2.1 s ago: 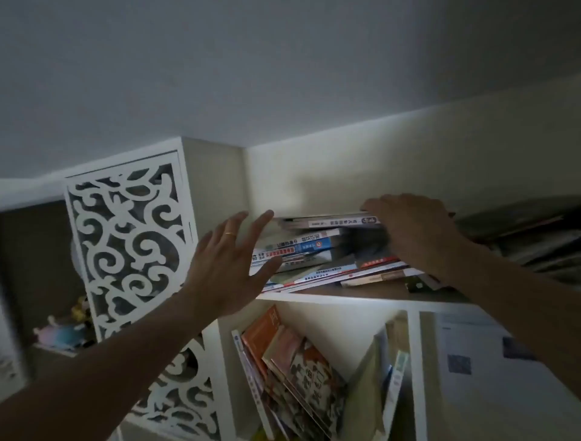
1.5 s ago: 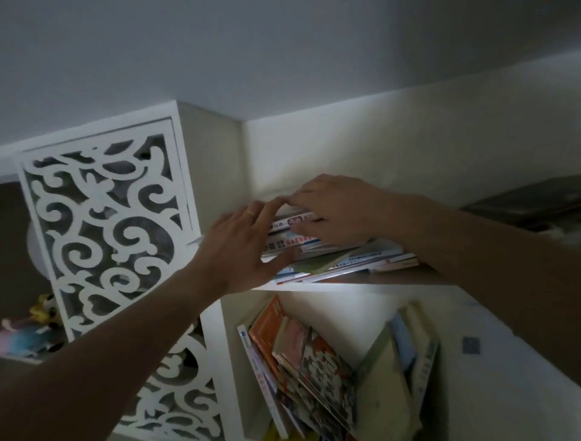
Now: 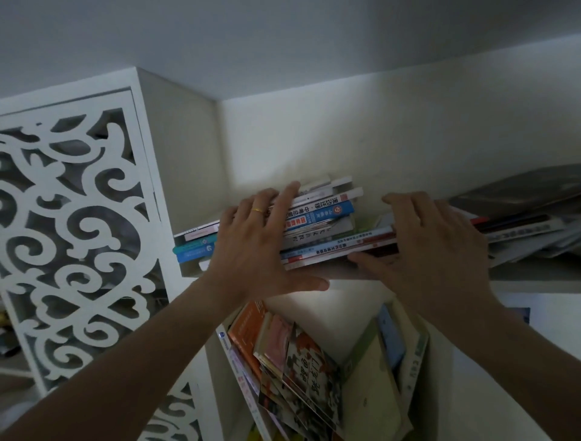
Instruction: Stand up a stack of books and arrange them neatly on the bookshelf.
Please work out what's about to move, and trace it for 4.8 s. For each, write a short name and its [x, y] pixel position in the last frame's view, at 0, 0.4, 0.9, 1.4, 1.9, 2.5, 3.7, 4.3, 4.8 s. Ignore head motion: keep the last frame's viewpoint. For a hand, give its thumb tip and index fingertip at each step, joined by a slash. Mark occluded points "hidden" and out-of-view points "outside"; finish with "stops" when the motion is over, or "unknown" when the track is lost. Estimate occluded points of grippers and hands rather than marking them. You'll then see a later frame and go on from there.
stack of textbooks: [304, 232] [310, 188] [250, 142] [217, 172] [226, 172] [239, 183] [220, 186] [224, 185] [239, 183]
bunch of thin white books: [304, 194] [278, 153] [202, 119] [166, 141] [172, 141] [193, 169] [168, 167] [179, 173] [191, 180]
left hand: [329, 276]/[293, 184] [307, 220]/[268, 155] [271, 182]/[203, 143] [211, 189]/[158, 144] [228, 177]/[184, 158] [216, 224]/[201, 178] [203, 239]/[195, 194] [216, 251]/[202, 206] [221, 237]/[218, 200]
right hand: [353, 253]/[393, 205] [331, 202]/[407, 173] [248, 117]/[297, 82] [200, 214]/[237, 157] [232, 162]/[243, 140] [222, 242]/[256, 180] [220, 209]/[247, 173] [214, 235]/[247, 183] [209, 243]/[254, 185]

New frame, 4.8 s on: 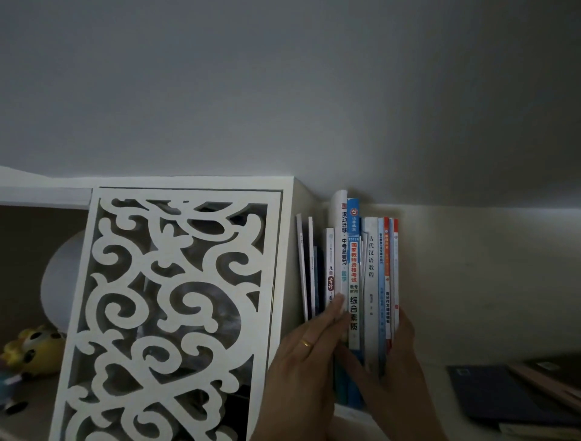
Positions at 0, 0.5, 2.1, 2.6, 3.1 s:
stack of textbooks: [368, 296] [371, 298] [340, 302] [340, 302] [337, 288]
bunch of thin white books: [318, 282] [321, 285] hidden [431, 307] [398, 313]
left hand: [341, 353]/[345, 309] [338, 334]/[304, 286] unknown
right hand: [335, 360]/[380, 300] [339, 355]/[393, 301] [509, 324]/[485, 322] [408, 348]/[402, 331] [393, 339]/[386, 340]

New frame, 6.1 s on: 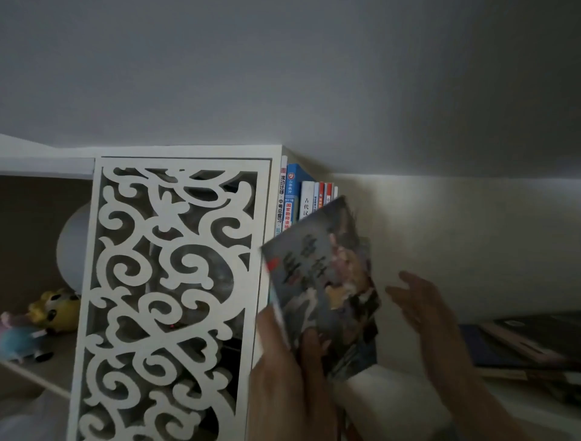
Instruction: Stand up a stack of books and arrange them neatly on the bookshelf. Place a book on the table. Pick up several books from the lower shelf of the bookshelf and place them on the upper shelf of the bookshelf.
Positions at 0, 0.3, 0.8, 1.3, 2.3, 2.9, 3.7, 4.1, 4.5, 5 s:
stack of textbooks: [301, 195] [301, 195] [301, 195] [312, 251] [319, 260] stops
bunch of thin white books: [334, 192] [334, 192] [334, 192] [351, 260] hidden hidden hidden hidden hidden hidden
small gray picture book: [322, 286] [403, 277] [372, 301] [370, 286] outside hidden hidden hidden hidden hidden
left hand: [313, 322]/[298, 294] [386, 295]/[369, 259] [372, 300]/[340, 268] [375, 304]/[349, 269] outside unknown
right hand: [400, 279]/[391, 273] [417, 290]/[422, 285] [383, 288]/[369, 290] [371, 282]/[363, 286] outside unknown

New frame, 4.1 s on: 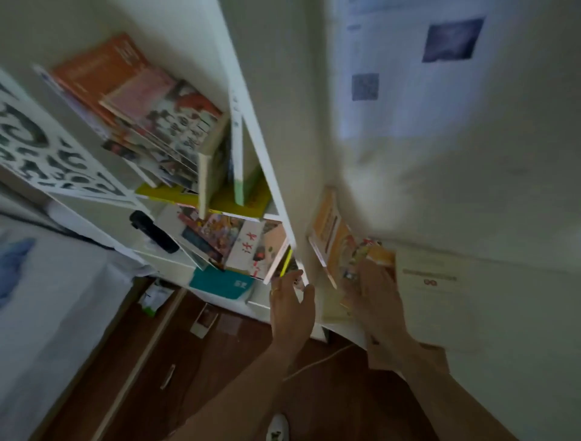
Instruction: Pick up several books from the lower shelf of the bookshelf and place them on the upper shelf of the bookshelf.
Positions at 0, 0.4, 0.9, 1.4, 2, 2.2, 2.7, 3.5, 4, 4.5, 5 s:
orange and white textbook: [331, 238] [330, 220] [401, 281] [439, 313] [456, 304] [455, 311] [367, 199] outside outside outside outside
cream paperback book: [436, 296] [436, 296] [436, 296] [436, 296] [461, 291] [460, 301] [355, 182] outside outside outside outside
left hand: [308, 285]/[303, 272] [263, 281]/[263, 267] [376, 313]/[375, 270] [420, 297]/[404, 292] [426, 314]/[423, 293] [420, 315]/[434, 299] unknown
right hand: [342, 276]/[352, 261] [311, 243]/[320, 243] [386, 267]/[390, 274] [450, 306]/[470, 311] [479, 311]/[497, 282] [452, 309]/[464, 290] unknown

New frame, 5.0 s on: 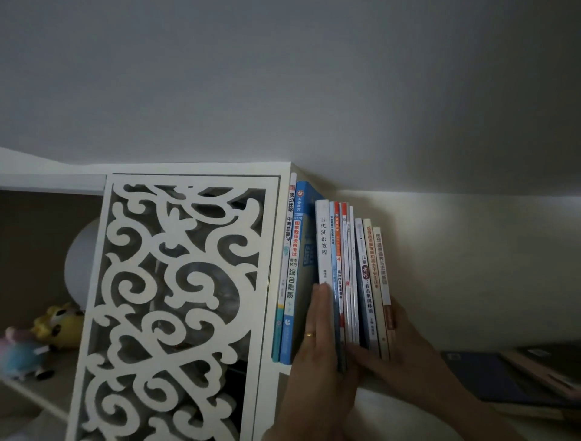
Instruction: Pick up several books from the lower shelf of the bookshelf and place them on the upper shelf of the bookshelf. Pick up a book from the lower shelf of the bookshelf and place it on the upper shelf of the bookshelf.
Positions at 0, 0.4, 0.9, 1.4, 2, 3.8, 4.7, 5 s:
stack of textbooks: [322, 273] [321, 273] [319, 327] [319, 327] [319, 327] [319, 327] [315, 253] [315, 255]
bunch of thin white books: [364, 277] [361, 284] [366, 335] [366, 335] [366, 335] [366, 335] [347, 247] [350, 241]
orange and white textbook: [385, 286] [382, 290] [390, 339] [390, 339] [390, 339] [390, 339] [368, 245] [369, 242]
cream paperback book: [375, 282] [372, 287] [380, 338] [380, 338] [380, 338] [380, 338] [357, 241] [359, 239]
yellow workbook: outside outside outside outside outside outside [192, 303] [204, 294]
left hand: [362, 342]/[321, 284] [315, 370]/[301, 325] outside/[287, 420] outside outside outside [159, 349]/[130, 321] [177, 329]/[146, 293]
right hand: [348, 351]/[370, 286] [350, 349]/[384, 290] outside/[386, 416] outside outside outside [280, 297]/[380, 252] [290, 299]/[379, 246]

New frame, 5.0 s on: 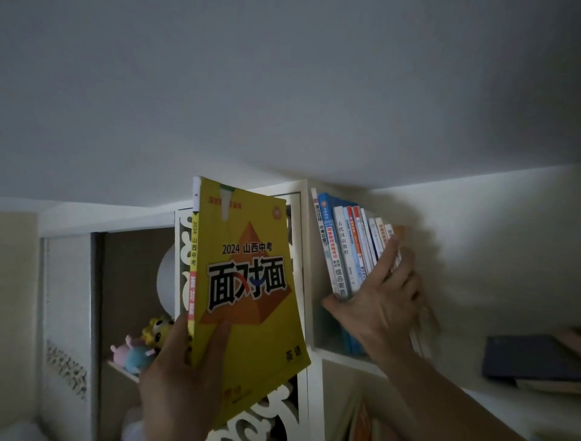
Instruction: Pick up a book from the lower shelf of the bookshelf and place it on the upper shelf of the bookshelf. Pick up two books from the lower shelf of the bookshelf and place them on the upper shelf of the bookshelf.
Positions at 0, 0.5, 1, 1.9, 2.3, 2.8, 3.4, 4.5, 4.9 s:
stack of textbooks: [345, 255] [382, 258] [384, 262] [353, 273] [354, 270] hidden hidden hidden hidden
bunch of thin white books: [376, 238] [413, 245] [414, 252] [387, 272] [386, 264] hidden hidden hidden hidden
orange and white textbook: [395, 236] [434, 234] [432, 234] [404, 262] [404, 261] hidden hidden hidden hidden
cream paperback book: [384, 235] [425, 234] [423, 237] [396, 262] [395, 259] hidden hidden hidden hidden
yellow workbook: [247, 296] [294, 276] [335, 258] [316, 253] [314, 257] hidden hidden hidden hidden
left hand: [227, 321]/[206, 297] [275, 299]/[270, 282] [346, 278]/[336, 276] [348, 337]/[341, 281] [348, 340]/[336, 291] outside outside outside outside
right hand: [319, 295]/[394, 241] [355, 298]/[434, 242] [355, 306]/[433, 236] [348, 314]/[400, 261] [344, 343]/[392, 277] outside outside outside outside

